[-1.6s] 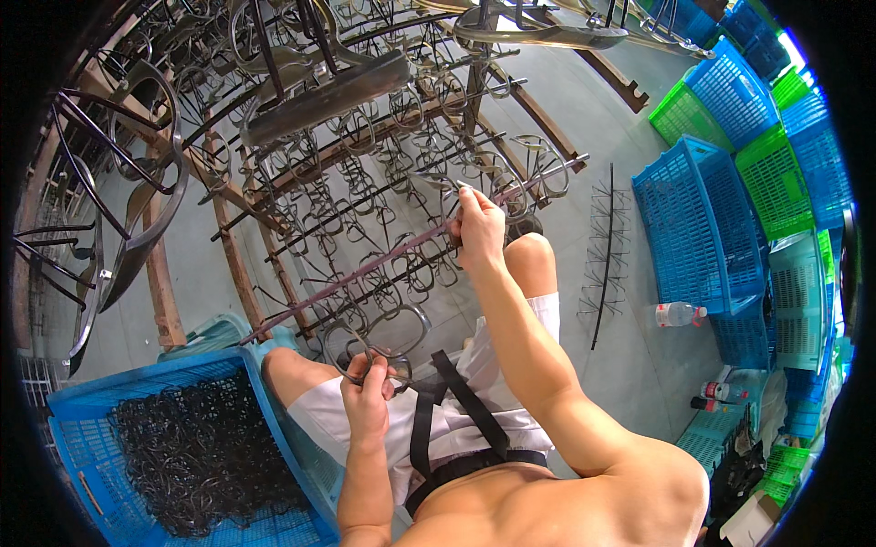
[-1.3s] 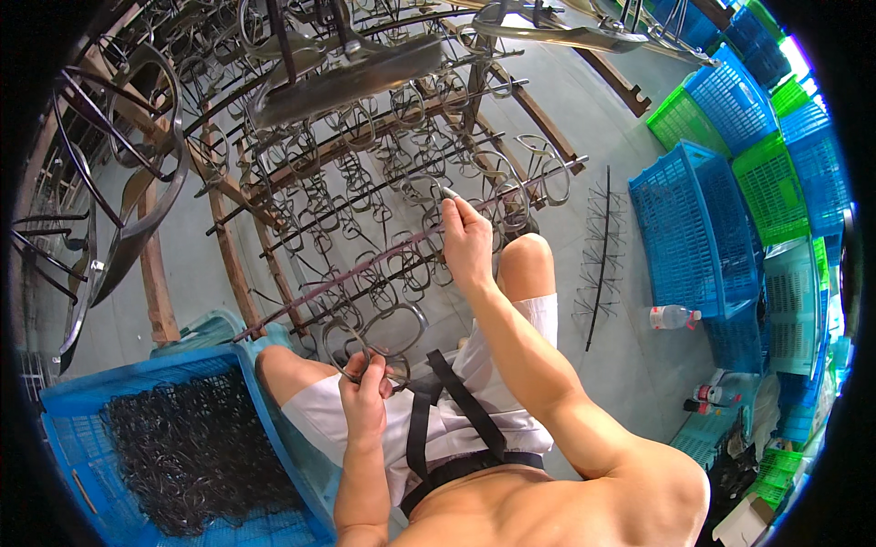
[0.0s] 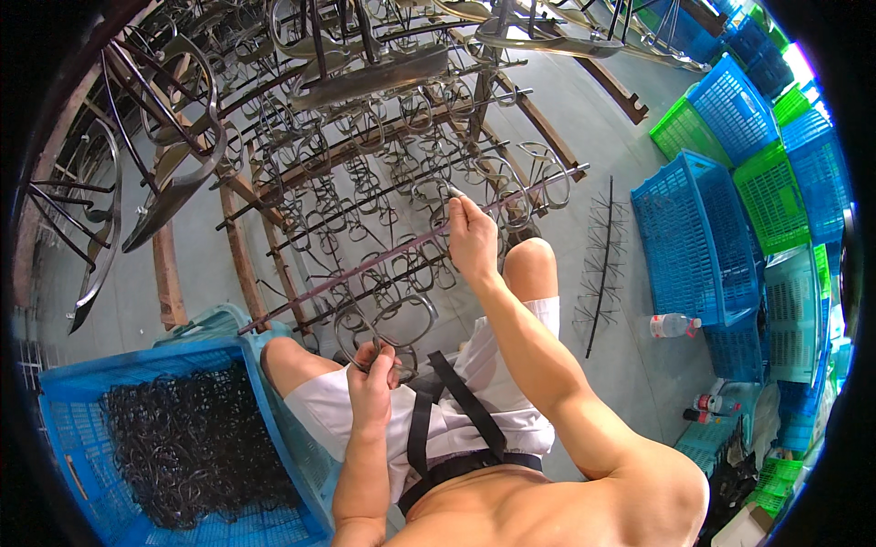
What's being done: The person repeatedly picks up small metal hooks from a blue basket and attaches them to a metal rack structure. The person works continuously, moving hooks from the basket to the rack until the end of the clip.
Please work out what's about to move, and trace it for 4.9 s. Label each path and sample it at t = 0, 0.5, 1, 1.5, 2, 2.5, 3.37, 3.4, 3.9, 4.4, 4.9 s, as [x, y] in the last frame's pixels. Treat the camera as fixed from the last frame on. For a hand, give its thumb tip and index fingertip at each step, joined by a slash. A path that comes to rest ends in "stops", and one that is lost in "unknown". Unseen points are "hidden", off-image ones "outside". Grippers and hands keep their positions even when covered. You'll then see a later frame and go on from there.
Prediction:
small bunch of eyeglass frames: [385, 335] [372, 341] [371, 342] [359, 352] [316, 385] [309, 390] [282, 395] [282, 395] [282, 392] [292, 388] [300, 385]
dark eyeglass frame: hidden hidden hidden hidden hidden [420, 210] [374, 227] [373, 227] [394, 226] [387, 227] [393, 242]
left hand: [388, 349]/[389, 351] [373, 355]/[375, 354] [379, 357]/[380, 358] [378, 376]/[370, 372] [344, 396]/[301, 388] [312, 395]/[296, 382] [294, 414]/[269, 394] [294, 415]/[270, 396] [276, 404]/[276, 398] [286, 402]/[281, 389] [301, 397]/[294, 376]
right hand: [453, 203]/[453, 199] [465, 197]/[460, 199] [472, 190]/[462, 194] [381, 333]/[368, 330] [348, 341]/[353, 346] [438, 222]/[438, 203] [392, 235]/[392, 226] [390, 236]/[392, 225] [413, 224]/[407, 218] [403, 223]/[406, 212] [415, 253]/[426, 232]

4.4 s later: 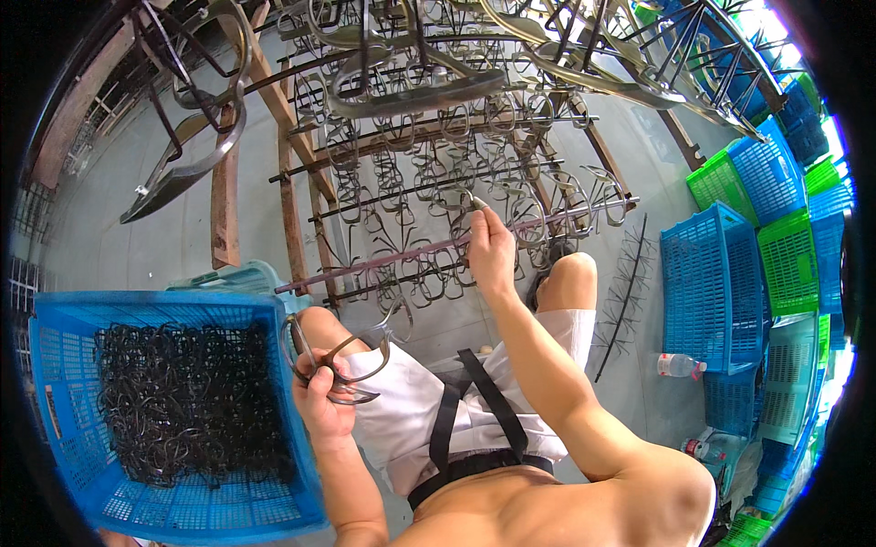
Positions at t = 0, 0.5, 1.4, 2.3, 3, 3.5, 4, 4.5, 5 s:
small bunch of eyeglass frames: [335, 358] [347, 356] [317, 289] [322, 298] [325, 299] [322, 300] [334, 299] [349, 360] [357, 258]
dark eyeglass frame: [460, 215] [468, 231] stops
dark eyeglass frame: hidden hidden [413, 232] [416, 230] [415, 230] [423, 227] [432, 240] stops
left hand: [326, 371]/[322, 357] [346, 368]/[341, 346] [322, 292]/[317, 266] [330, 301]/[328, 279] [335, 302]/[332, 282] [331, 305]/[325, 278] [327, 311]/[322, 278] [350, 354]/[352, 345] [332, 268]/[334, 265]
right hand: [475, 214]/[476, 205] [485, 245]/[497, 227] [425, 225]/[418, 222] [410, 231]/[411, 225] [406, 235]/[407, 223] [414, 232]/[410, 226] [356, 320]/[351, 287] [371, 352]/[349, 325] [367, 263]/[374, 244]

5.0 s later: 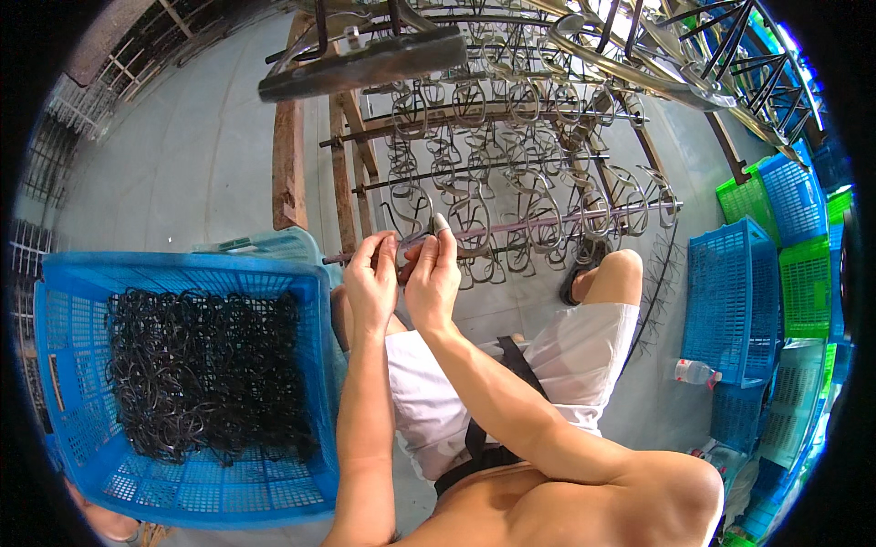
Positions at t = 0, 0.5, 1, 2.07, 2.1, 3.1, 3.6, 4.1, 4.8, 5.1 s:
purple rack rod with prongs: [501, 228] [501, 228] [501, 228] [501, 228] [501, 228] [501, 228] [501, 228] [509, 220] [530, 204] [508, 215]
small bunch of eyeglass frames: [415, 232] [416, 230] [414, 230] [411, 236] [412, 235] [451, 219] hidden hidden hidden hidden
left hand: [389, 242]/[389, 238] [386, 241]/[386, 237] [384, 237]/[385, 235] [384, 245]/[389, 250] [385, 246]/[389, 251] [381, 218]/[380, 226] [328, 309]/[320, 307] [397, 222]/[374, 214] [411, 269]/[398, 247] [275, 359]/[259, 341]
right hand: [428, 239]/[435, 220] [434, 228]/[428, 224] [431, 232]/[436, 212] [410, 245]/[419, 217] [409, 245]/[418, 217] [671, 254]/[659, 254] [566, 263]/[556, 253] [521, 223]/[521, 209] [506, 242]/[508, 233] [495, 316]/[497, 309]

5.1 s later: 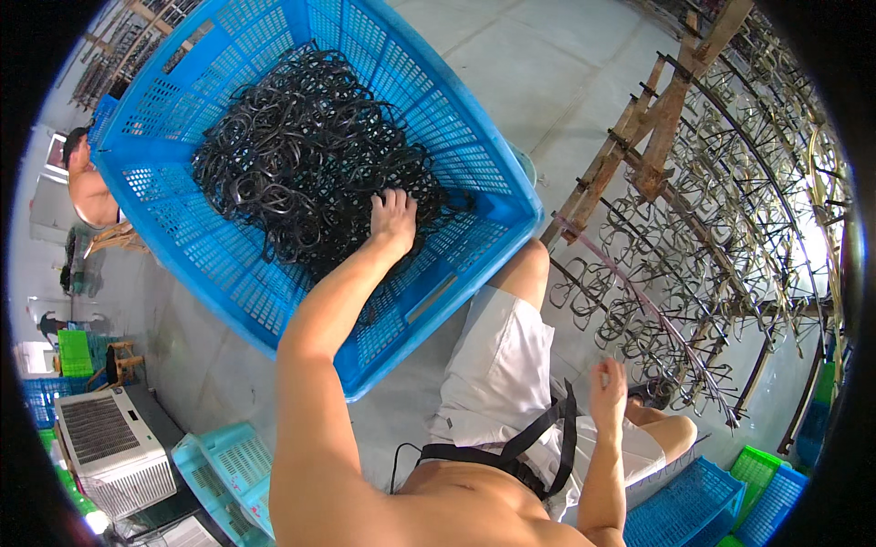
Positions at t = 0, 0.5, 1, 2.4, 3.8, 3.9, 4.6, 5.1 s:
tangled bunch of eyeglass frames: hidden [393, 203] [392, 183] [468, 209] [517, 195] [523, 197] [520, 210] [520, 208]
dark eyeglass frame: hidden hidden hidden [741, 430] [743, 408] [743, 408] [739, 402] [740, 398]
left hand: [406, 226]/[408, 200] [394, 218]/[400, 210] [379, 190]/[373, 180] [444, 205]/[450, 211] [479, 205]/[491, 217] [482, 209]/[497, 220] [474, 246]/[484, 249] [474, 241]/[485, 246]
right hand: [598, 369]/[602, 366] [591, 387]/[598, 380] [530, 333]/[532, 317] [737, 451]/[736, 444] [738, 413]/[739, 404] stops

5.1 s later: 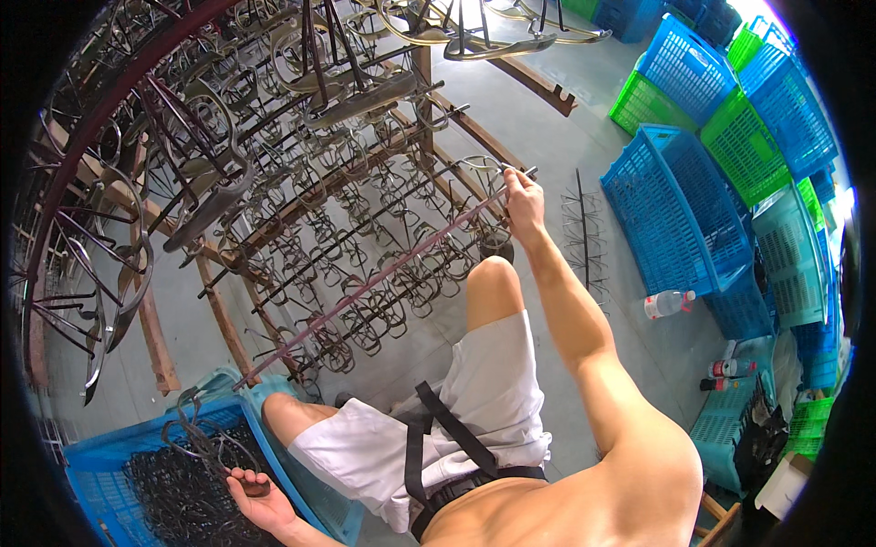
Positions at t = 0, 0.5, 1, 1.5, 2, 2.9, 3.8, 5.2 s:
tangled bunch of eyeglass frames: [212, 440] [211, 436] [212, 439] [211, 441] [211, 442] [213, 458] [304, 477] [404, 394]
dark eyeglass frame: [486, 181] [483, 180] [483, 180] [492, 180] [505, 170] hidden [501, 177] [501, 177]
left hand: [225, 480]/[231, 472] [225, 475]/[230, 465] [227, 477]/[231, 467] [225, 479]/[228, 468] [241, 472]/[238, 467] [247, 481]/[247, 483] [320, 516]/[305, 500] [386, 433]/[404, 425]
right hand: [508, 172]/[499, 173] [499, 174]/[495, 173] [503, 172]/[498, 172] [511, 169]/[506, 168] [523, 165]/[521, 162] [526, 175]/[534, 168] [296, 460]/[277, 438] [476, 188]/[470, 192]

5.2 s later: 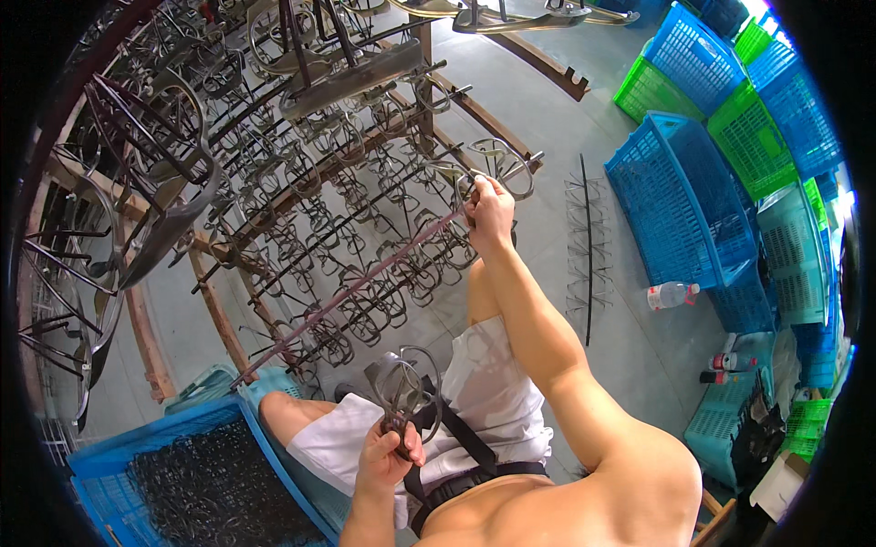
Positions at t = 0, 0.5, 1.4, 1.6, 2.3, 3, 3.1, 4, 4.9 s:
tangled bunch of eyeglass frames: [404, 394] [393, 387] [364, 377] [369, 373] [357, 379] [368, 377] [367, 377] [364, 378] [385, 414]
dark eyeglass frame: [456, 187] [445, 190] [452, 193] [454, 199] [468, 202] [463, 192] [462, 191] [447, 193] [444, 215]
left hand: [386, 434]/[404, 426] [378, 428]/[392, 421] [358, 420]/[374, 414] [360, 417]/[377, 413] [354, 423]/[368, 411] [363, 420]/[377, 408] [361, 421]/[375, 408] [360, 420]/[373, 416] [378, 420]/[379, 408]
right hand: [479, 177]/[473, 180] [467, 183]/[457, 182] [471, 187]/[468, 182] [472, 214]/[489, 188] [480, 200]/[488, 183] [488, 185]/[480, 176] [488, 185]/[479, 176] [476, 180]/[470, 179] [408, 408]/[398, 401]

